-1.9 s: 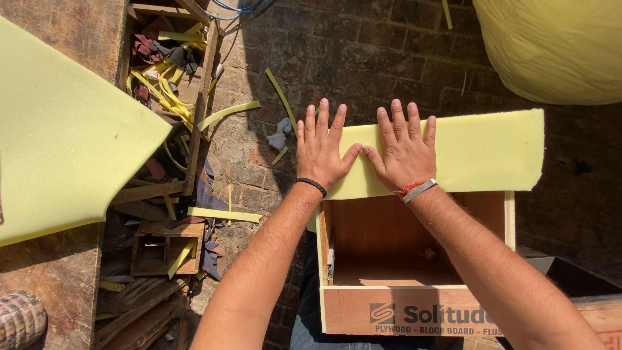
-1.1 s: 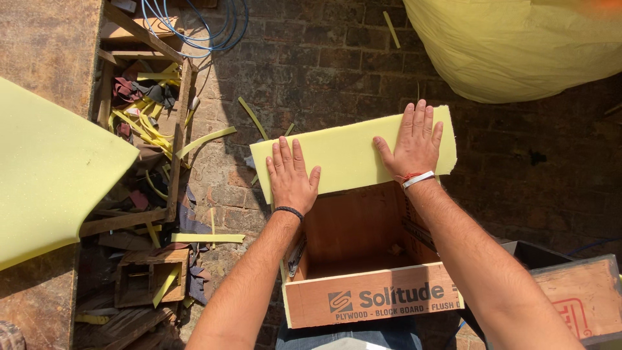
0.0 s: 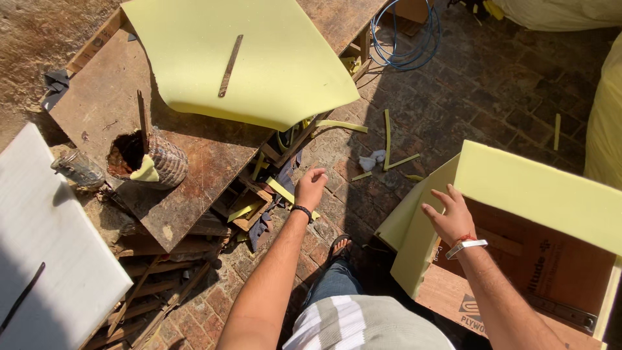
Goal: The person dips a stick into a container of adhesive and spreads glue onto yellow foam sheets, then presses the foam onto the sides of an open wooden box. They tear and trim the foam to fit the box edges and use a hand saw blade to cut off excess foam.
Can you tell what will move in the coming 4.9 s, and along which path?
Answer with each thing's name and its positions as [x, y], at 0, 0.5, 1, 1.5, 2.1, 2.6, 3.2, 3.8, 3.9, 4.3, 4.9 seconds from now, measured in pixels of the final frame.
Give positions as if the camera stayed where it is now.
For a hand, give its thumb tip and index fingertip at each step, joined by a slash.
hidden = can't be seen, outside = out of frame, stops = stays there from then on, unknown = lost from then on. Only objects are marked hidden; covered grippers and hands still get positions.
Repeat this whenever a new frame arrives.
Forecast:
metal saw blade: [230, 66] [230, 66] [245, 65] [434, 132] [497, 176] [497, 147] [499, 134] [501, 132] [498, 132] [505, 110] [494, 137]
left hand: [327, 172]/[325, 166] [265, 111]/[251, 101] [243, 103]/[244, 100] [396, 205]/[382, 203] [428, 191]/[428, 194] [448, 182]/[442, 183] [446, 196]/[441, 199] [447, 196]/[443, 199] [446, 196]/[443, 199] [444, 194]/[441, 197] [433, 187]/[430, 190]
right hand: [417, 201]/[429, 183] [376, 193]/[375, 185] [385, 195]/[383, 190] [405, 201]/[410, 197] [501, 239]/[491, 239] [520, 218]/[520, 222] [527, 197]/[529, 203] [518, 177]/[520, 183] [514, 174]/[516, 180] [511, 151]/[513, 159] [504, 173]/[507, 182]

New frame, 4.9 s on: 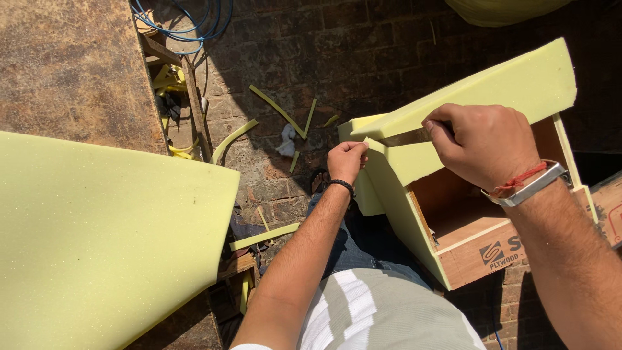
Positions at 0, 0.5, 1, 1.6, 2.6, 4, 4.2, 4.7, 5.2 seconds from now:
metal saw blade: [410, 137] [412, 147] [401, 161] [454, 128] [447, 118] [421, 118] [431, 111] [439, 109] [454, 106]
short tapered yellow foam strip: [376, 146] [371, 149] [362, 155] [331, 191] hidden hidden hidden hidden hidden
left hand: [366, 144]/[365, 148] [353, 148]/[354, 151] [339, 153]/[341, 154] [314, 174]/[308, 171] [383, 148]/[376, 149] [372, 150]/[375, 154] [367, 152]/[370, 156] [363, 159]/[365, 164] [361, 170]/[362, 175]
right hand: [429, 126]/[434, 125] [423, 132]/[427, 131] [416, 152]/[418, 148] [510, 156]/[506, 136] [519, 112]/[514, 104] [480, 92]/[476, 90] [487, 86]/[484, 86] [517, 71]/[495, 72] [502, 77]/[471, 85]

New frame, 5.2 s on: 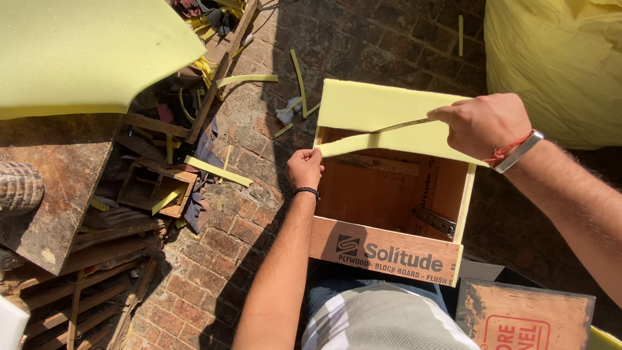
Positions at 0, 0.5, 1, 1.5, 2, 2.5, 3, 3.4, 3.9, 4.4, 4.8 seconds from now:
metal saw blade: [408, 123] [459, 124] [491, 132] [523, 156] [457, 144] [433, 143] [434, 124] [436, 123] [438, 119] [451, 121] [457, 142]
long yellow foam strip: [394, 142] [398, 146] [386, 155] [319, 139] [338, 143] [344, 146] stops
small rectangular yellow foam offcut: hidden hidden hidden hidden hidden hidden hidden hidden [447, 122] [461, 131] [433, 179]
left hand: [318, 149]/[317, 155] [302, 152]/[301, 159] [284, 154]/[283, 159] [226, 157]/[230, 156] [339, 143]/[336, 128] [430, 138]/[435, 109] [426, 142]/[432, 114] [426, 141]/[434, 113] [426, 139]/[434, 113] [425, 136]/[435, 112] [431, 144]/[434, 113]
right hand: [454, 118]/[431, 114] [512, 125]/[486, 117] [535, 129]/[517, 123] [582, 181]/[579, 168] [444, 185]/[441, 174] [431, 180]/[428, 162] [429, 182]/[424, 166] [431, 179]/[426, 163] [435, 172]/[429, 155] [444, 175]/[441, 159] [449, 191]/[446, 176]

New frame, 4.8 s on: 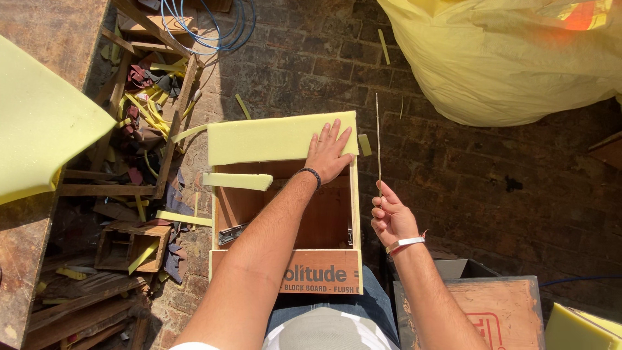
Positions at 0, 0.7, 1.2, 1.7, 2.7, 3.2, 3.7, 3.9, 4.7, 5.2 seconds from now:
metal saw blade: [378, 148] [352, 135] [351, 152] [347, 130] [411, 141] [379, 137] [321, 145] [296, 150] [245, 150] [232, 150]
long yellow foam strip: [229, 180] [229, 180] [229, 180] [229, 180] [229, 180] [232, 181] [251, 196] [276, 176] stops
left hand: [353, 155]/[350, 126] [352, 143]/[344, 116] [349, 146]/[341, 120] [340, 151]/[337, 125] [344, 161]/[335, 131] [291, 180]/[288, 159] [231, 184]/[228, 178] [234, 186]/[236, 181] [260, 140]/[265, 137] [277, 156]/[282, 155]
right hand: [382, 196]/[378, 181] [364, 187]/[360, 172] [365, 203]/[360, 188] [382, 159]/[373, 155] [428, 186]/[417, 181] [396, 186]/[390, 180] [334, 194]/[335, 179] [304, 203]/[310, 184] [256, 173]/[264, 161] [232, 164]/[246, 160]

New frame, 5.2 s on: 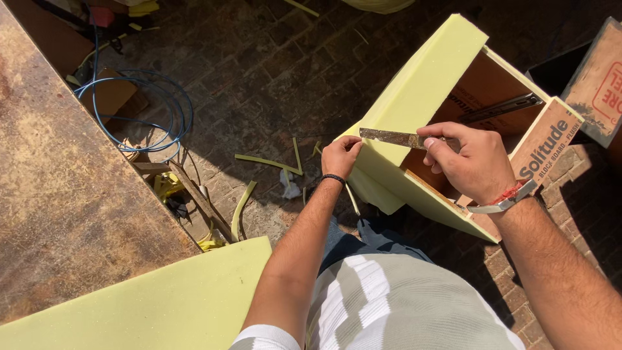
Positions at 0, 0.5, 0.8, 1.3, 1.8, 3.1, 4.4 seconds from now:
metal saw blade: [400, 139] [388, 138] [399, 130] [441, 136] [502, 154] [597, 145] outside
left hand: [359, 143]/[358, 140] [359, 145]/[357, 145] [331, 136]/[332, 141] [357, 128]/[357, 129] [403, 136]/[404, 133] [438, 149]/[423, 164] [499, 247]/[503, 259]
right hand: [429, 141]/[421, 133] [412, 136]/[407, 132] [437, 133]/[426, 127] [492, 161]/[479, 150] [572, 194]/[554, 179] [557, 206]/[549, 188] [553, 290]/[555, 279]

